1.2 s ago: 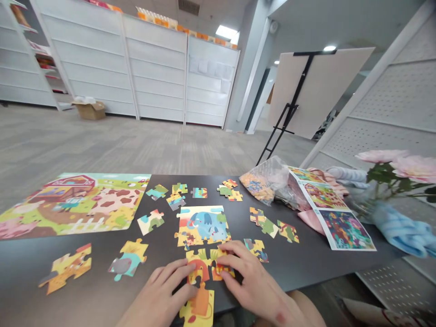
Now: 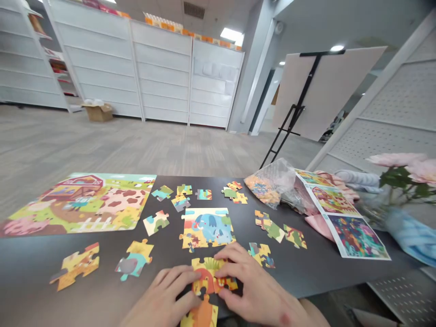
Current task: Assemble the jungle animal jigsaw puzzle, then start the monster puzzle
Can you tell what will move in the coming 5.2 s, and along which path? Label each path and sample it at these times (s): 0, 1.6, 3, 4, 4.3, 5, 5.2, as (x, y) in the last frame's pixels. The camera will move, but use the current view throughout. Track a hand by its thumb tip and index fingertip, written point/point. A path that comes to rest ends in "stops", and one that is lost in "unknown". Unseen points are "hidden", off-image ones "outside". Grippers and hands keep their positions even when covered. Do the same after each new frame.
lion face puzzle piece: (203, 275) hidden (199, 264) (200, 261) stops
small lion face puzzle piece: (224, 273) (221, 258) stops
lion body corner puzzle piece: (202, 315) (202, 315) (233, 301) (225, 299) stops
lion paws and grass puzzle piece: (234, 185) (236, 185) (202, 307) stops
right hand: (224, 291)/(213, 284) (236, 187)/(234, 184) (247, 324)/(232, 307) (240, 318)/(224, 309) (241, 320)/(225, 309) (239, 316)/(224, 306) (238, 318)/(221, 309)

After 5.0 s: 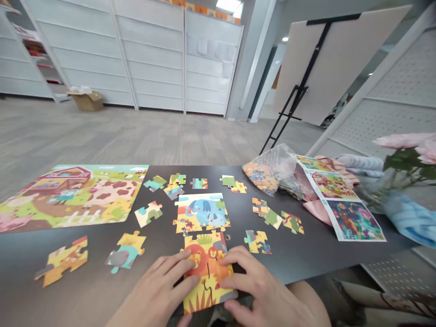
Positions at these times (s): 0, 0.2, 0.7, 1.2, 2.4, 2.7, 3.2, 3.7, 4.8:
lion face puzzle piece: (196, 249) (195, 249) (195, 248) (196, 248) (207, 246) (220, 247) (223, 251) (219, 247) (221, 257)
small lion face puzzle piece: (216, 246) (215, 247) (215, 246) (216, 245) (225, 242) (237, 243) (239, 243) (236, 241) (236, 249)
lion body corner puzzle piece: (221, 282) (220, 284) (222, 281) (221, 280) (234, 272) (244, 273) (253, 273) (247, 276) (244, 279)
lion paws and grass puzzle piece: (198, 292) (197, 293) (198, 292) (201, 287) (217, 279) (225, 275) (237, 276) (230, 277) (227, 281)
elephant puzzle section: (202, 213) (202, 213) (202, 213) (202, 213) (202, 213) (202, 213) (202, 213) (192, 217) (191, 223)
yellow and teal puzzle piece: (258, 242) (258, 242) (258, 242) (268, 241) (282, 239) stops
left hand: (177, 302)/(199, 283) (181, 304)/(199, 283) (186, 308)/(203, 282) (189, 291)/(202, 274) (211, 278)/(214, 270) (206, 268)/(215, 247) (185, 264)/(190, 242) (197, 267)/(211, 241) (197, 265)/(212, 245)
right hand: (234, 302)/(219, 293) (234, 303)/(217, 296) (240, 299)/(222, 281) (268, 249)/(259, 243) (242, 272)/(226, 248) (240, 280)/(228, 252) (238, 282)/(227, 247) (236, 266)/(219, 248) (238, 270)/(224, 255)

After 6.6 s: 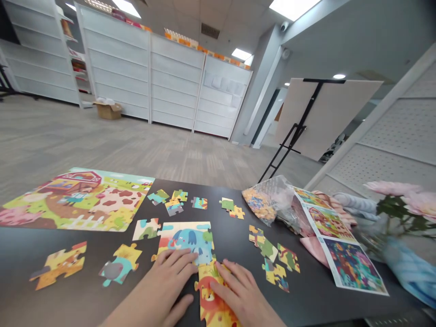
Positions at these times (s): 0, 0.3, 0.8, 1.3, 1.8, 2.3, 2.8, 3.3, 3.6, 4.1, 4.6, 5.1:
lion face puzzle piece: (208, 281) (209, 280) (209, 268) (211, 266) (212, 264) (210, 265) (209, 265) (211, 267) (210, 269) (212, 266) stops
lion paws and grass puzzle piece: (213, 315) (213, 316) (212, 305) (211, 311) (211, 312) (212, 310) (213, 311) (213, 312) (214, 312) (208, 315) stops
tree trunk puzzle piece: (256, 235) (256, 235) (256, 235) (256, 235) (256, 235) (256, 235) (256, 235) (256, 235) (256, 235) (256, 235) (256, 235) (249, 229)
left hand: (185, 292)/(202, 273) (185, 290)/(206, 275) (191, 310)/(213, 285) (192, 320)/(214, 287) (196, 324)/(217, 287) (194, 321)/(213, 286) (194, 325)/(214, 287) outside/(214, 286) (196, 326)/(218, 289) (191, 311)/(201, 276) (188, 304)/(202, 275) (186, 310)/(194, 308)
right hand: (220, 311)/(210, 284) (219, 311)/(208, 282) (217, 318)/(210, 268) (222, 324)/(220, 299) outside/(215, 290) (230, 306)/(222, 277) (230, 303)/(221, 282) (226, 301)/(219, 283) (231, 302)/(220, 278) outside/(237, 320) unknown

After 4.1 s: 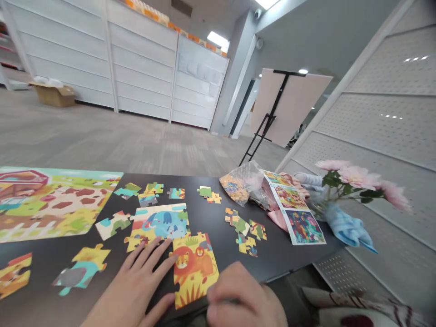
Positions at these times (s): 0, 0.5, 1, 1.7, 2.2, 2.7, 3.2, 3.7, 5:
tree trunk puzzle piece: (232, 216) (232, 216) (224, 210) (163, 226) (156, 228) (122, 237) stops
yellow leopard puzzle piece: (14, 274) (14, 274) (14, 274) (14, 274) (14, 274) (14, 274) (4, 272) (77, 253) (142, 236)
left hand: (168, 291)/(178, 258) (165, 285)/(178, 257) (162, 291)/(170, 288) (147, 246)/(154, 237) (145, 237)/(154, 224) (91, 242)/(109, 230) outside/(27, 250) (64, 273)/(93, 230) (140, 247)/(150, 232)

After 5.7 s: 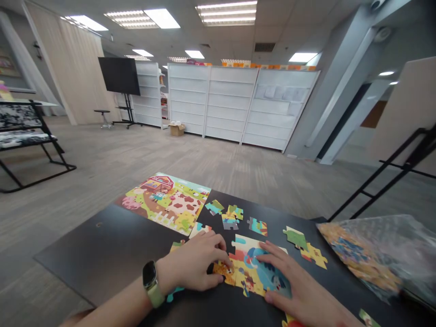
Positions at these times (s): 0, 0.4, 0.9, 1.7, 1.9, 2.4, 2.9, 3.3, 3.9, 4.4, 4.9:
tree trunk puzzle piece: (213, 263) (213, 263) (190, 229) (205, 260) (207, 260) (208, 261) (212, 269) stops
cream and green puzzle piece: (200, 231) (200, 231) (200, 231) (200, 231) (200, 231) (200, 231) (205, 231) (205, 231) (212, 243) stops
left hand: (222, 284)/(233, 271) (227, 278)/(230, 271) (207, 246)/(209, 238) (199, 279)/(212, 255) (202, 282)/(215, 251) (203, 281)/(215, 256) (199, 240)/(212, 220) (203, 231)/(212, 223) (211, 236)/(218, 241) (211, 243)/(220, 245) (203, 249)/(218, 241)
right hand: (265, 296)/(257, 259) (266, 296)/(257, 259) (265, 294)/(257, 258) (267, 298)/(258, 260) (266, 297)/(257, 259) (268, 304)/(259, 262) (275, 309)/(262, 264) (274, 308)/(261, 264) unknown

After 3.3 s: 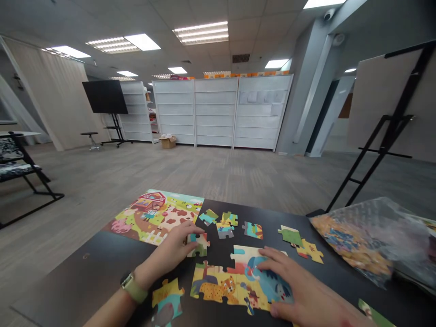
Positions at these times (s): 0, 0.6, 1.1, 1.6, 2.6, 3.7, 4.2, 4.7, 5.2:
cream and green puzzle piece: (198, 244) (207, 256) (208, 255) (207, 254) (207, 254) (205, 246) stops
green treetop puzzle piece: (290, 235) (290, 235) (290, 235) (290, 235) (290, 235) (290, 235) (292, 237) (287, 237) (252, 261)
left hand: (197, 244)/(205, 234) (205, 248)/(213, 252) (206, 256)/(215, 256) (198, 264)/(213, 252) (201, 255)/(212, 252) (207, 225)/(210, 215) (206, 226)/(206, 220) (235, 326)/(246, 299) outside/(263, 317)

